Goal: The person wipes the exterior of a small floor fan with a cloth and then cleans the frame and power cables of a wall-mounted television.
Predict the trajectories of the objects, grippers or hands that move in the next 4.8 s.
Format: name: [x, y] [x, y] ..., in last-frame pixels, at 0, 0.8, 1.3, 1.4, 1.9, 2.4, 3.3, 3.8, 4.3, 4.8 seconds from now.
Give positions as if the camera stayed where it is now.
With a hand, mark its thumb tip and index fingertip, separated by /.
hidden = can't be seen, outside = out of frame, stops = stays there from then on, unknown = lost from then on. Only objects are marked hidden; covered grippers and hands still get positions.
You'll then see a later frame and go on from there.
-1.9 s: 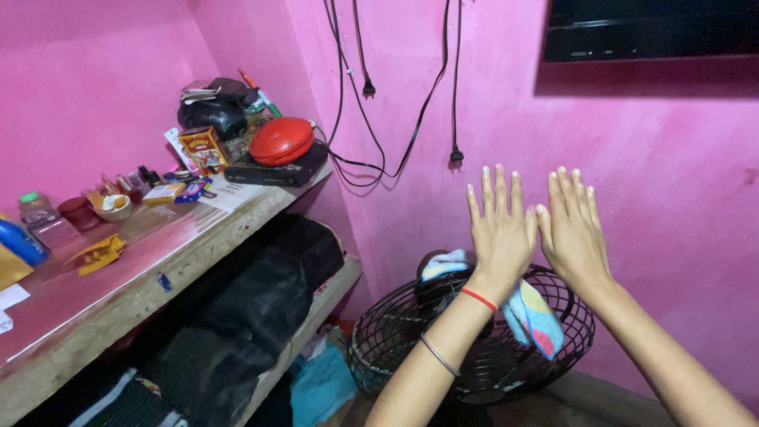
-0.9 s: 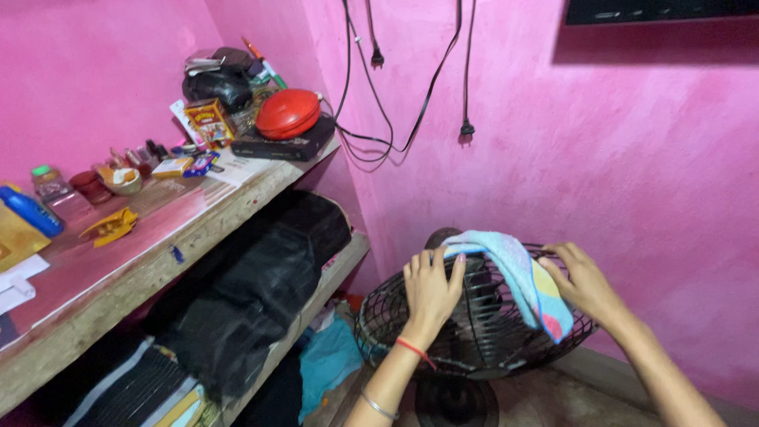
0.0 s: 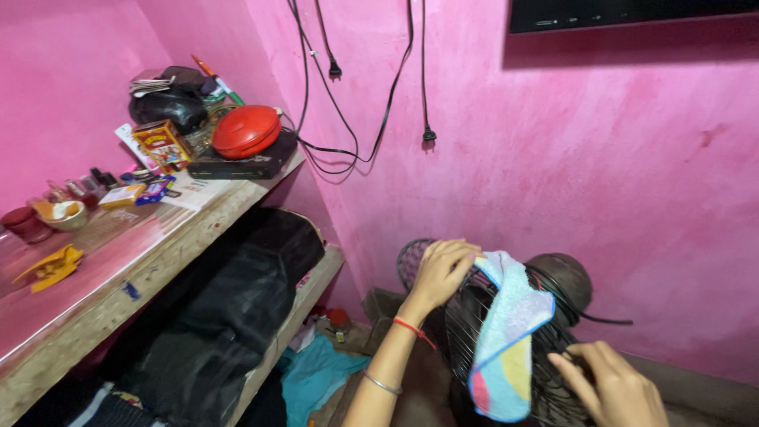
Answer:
colorful patterned cloth: [510, 326] [604, 251] [628, 222] [634, 216] [647, 191] [644, 263] [615, 270] [612, 257] [603, 260] [637, 256]
black floor fan: [510, 338] [614, 330] [634, 311] [636, 304] [623, 299] [611, 321] stops
left hand: [473, 257]/[480, 256] [618, 241]/[630, 233] [637, 215]/[648, 205] [640, 209]/[650, 199] [613, 261]/[621, 213] [531, 206]/[540, 200] [525, 282]/[532, 271] [540, 231]/[542, 231] [548, 253]/[545, 260] [565, 257]/[565, 253]
right hand: [554, 361]/[576, 352] [570, 323]/[583, 313] [597, 285]/[612, 275] [607, 281]/[619, 268] [642, 242]/[649, 235] [680, 252]/[691, 249] [727, 335]/[713, 318] [691, 264]/[681, 267] [647, 295]/[630, 299] [737, 264]/[725, 267]

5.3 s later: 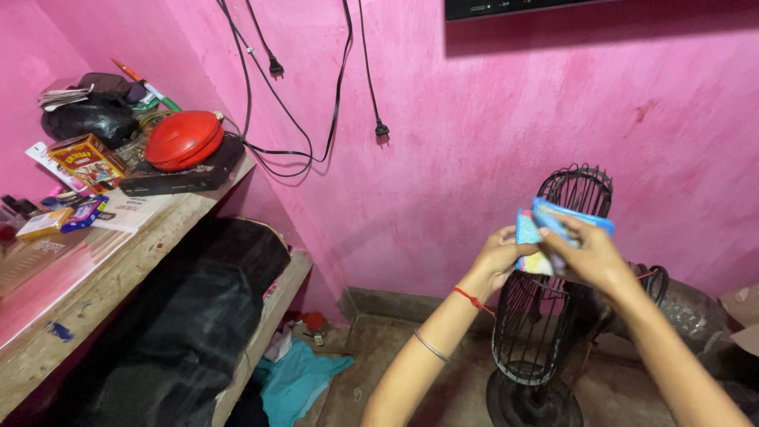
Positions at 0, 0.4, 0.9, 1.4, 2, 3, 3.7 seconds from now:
colorful patterned cloth: [551, 231] [565, 240] [561, 241] [563, 233] [546, 197] [462, 38] [456, 2]
left hand: [534, 247]/[528, 229] [528, 233]/[537, 234] [528, 226]/[536, 215] [528, 225]/[528, 205] [520, 214]/[518, 183] [445, 71]/[441, 39] [447, 43]/[433, 3]
right hand: [545, 239]/[546, 223] [541, 253]/[541, 233] [599, 234]/[605, 213] [584, 233]/[580, 209] [566, 192]/[561, 172] [470, 50]/[473, 31] [446, 37]/[440, 7]

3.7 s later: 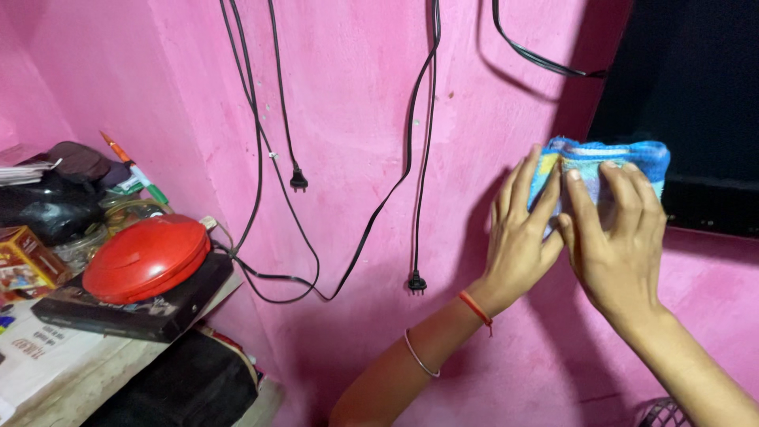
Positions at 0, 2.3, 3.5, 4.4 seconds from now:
colorful patterned cloth: [599, 174] [580, 131] [587, 117] [625, 103]
black TV power cables: [425, 95] [431, 104] [515, 304] [515, 304]
left hand: [567, 224]/[560, 168] outside [448, 159]/[458, 111] [572, 154]/[579, 101]
right hand: [566, 216]/[572, 177] [565, 149]/[575, 99] [571, 142]/[584, 84] [591, 128]/[604, 75]

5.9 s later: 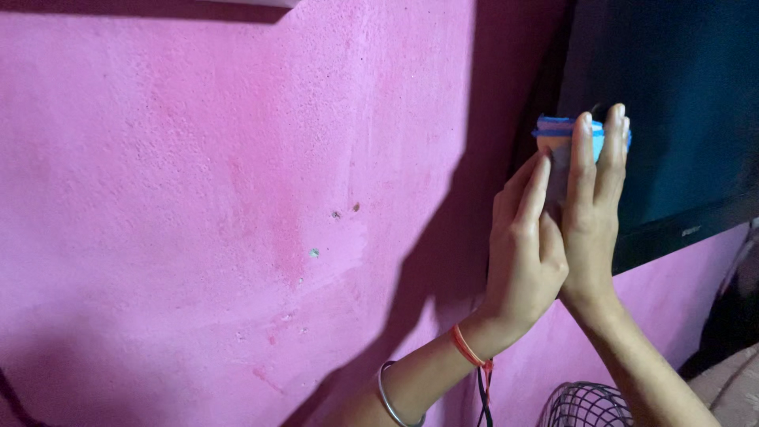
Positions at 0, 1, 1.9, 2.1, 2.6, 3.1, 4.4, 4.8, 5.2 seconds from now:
colorful patterned cloth: [573, 154] [571, 137] [559, 154] [564, 144] [592, 96] [586, 138] [591, 87] outside outside
left hand: [546, 213]/[541, 155] [554, 196]/[547, 140] [531, 193]/[525, 137] [557, 180]/[530, 129] [579, 138]/[553, 82] [573, 183]/[549, 118] [585, 139]/[557, 66] [614, 36]/outside [639, 16]/outside
right hand: [535, 185]/[585, 124] [543, 162]/[599, 105] [523, 213]/[573, 154] [535, 207]/[584, 139] [543, 170]/[624, 82] [548, 201]/[617, 130] [555, 151]/[623, 76] [577, 71]/outside [595, 38]/outside

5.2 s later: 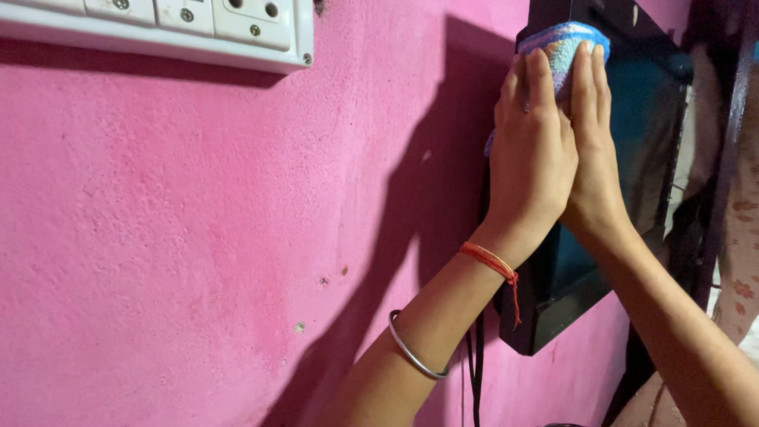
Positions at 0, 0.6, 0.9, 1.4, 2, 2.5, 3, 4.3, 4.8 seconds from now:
colorful patterned cloth: [562, 65] [568, 13] [576, 15] [567, 1] outside [563, 62] [542, 137] [510, 204] [506, 254]
left hand: [563, 108]/[534, 51] [584, 41]/outside [588, 47]/outside [593, 25]/outside [583, 2]/outside [552, 97]/[551, 38] [529, 175]/[530, 117] [504, 241]/[493, 193] [499, 295]/[490, 255]
right hand: [529, 123]/[589, 49] [538, 76]/outside [538, 79]/outside [541, 63]/outside [539, 47]/outside [520, 121]/[590, 23] [517, 186]/[566, 103] [490, 245]/[529, 174] [483, 294]/[524, 227]

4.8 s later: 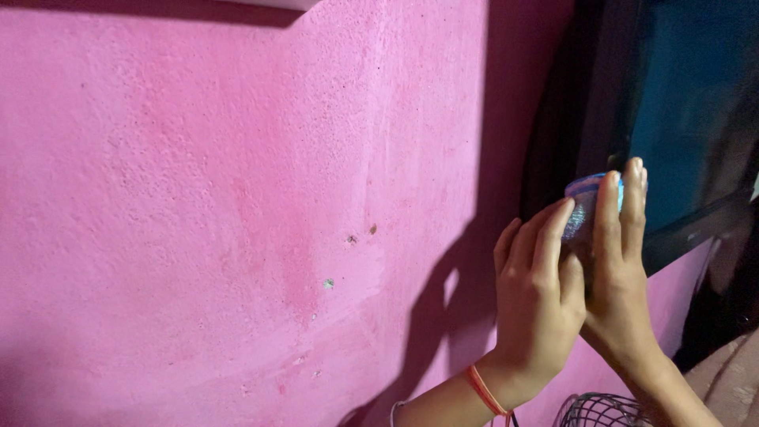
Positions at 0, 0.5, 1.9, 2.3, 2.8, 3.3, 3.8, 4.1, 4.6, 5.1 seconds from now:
colorful patterned cloth: [586, 208] [577, 272] [577, 262] [575, 244] [566, 274] [566, 277] [588, 192] [585, 205] [574, 249] [574, 235]
left hand: [569, 253]/[566, 207] [562, 330]/[555, 275] [538, 299]/[532, 252] [547, 281]/[548, 232] [534, 315]/[525, 266] [561, 316]/[528, 263] [574, 229]/[566, 179] [573, 245]/[566, 200] [562, 288]/[544, 239] [565, 279]/[545, 230]
right hand: [548, 250]/[615, 176] [559, 314]/[591, 249] [538, 301]/[564, 244] [547, 283]/[581, 222] [533, 310]/[563, 263] [547, 317]/[563, 265] [556, 229]/[582, 167] [554, 238]/[581, 180] [547, 281]/[572, 227] [549, 267]/[571, 208]

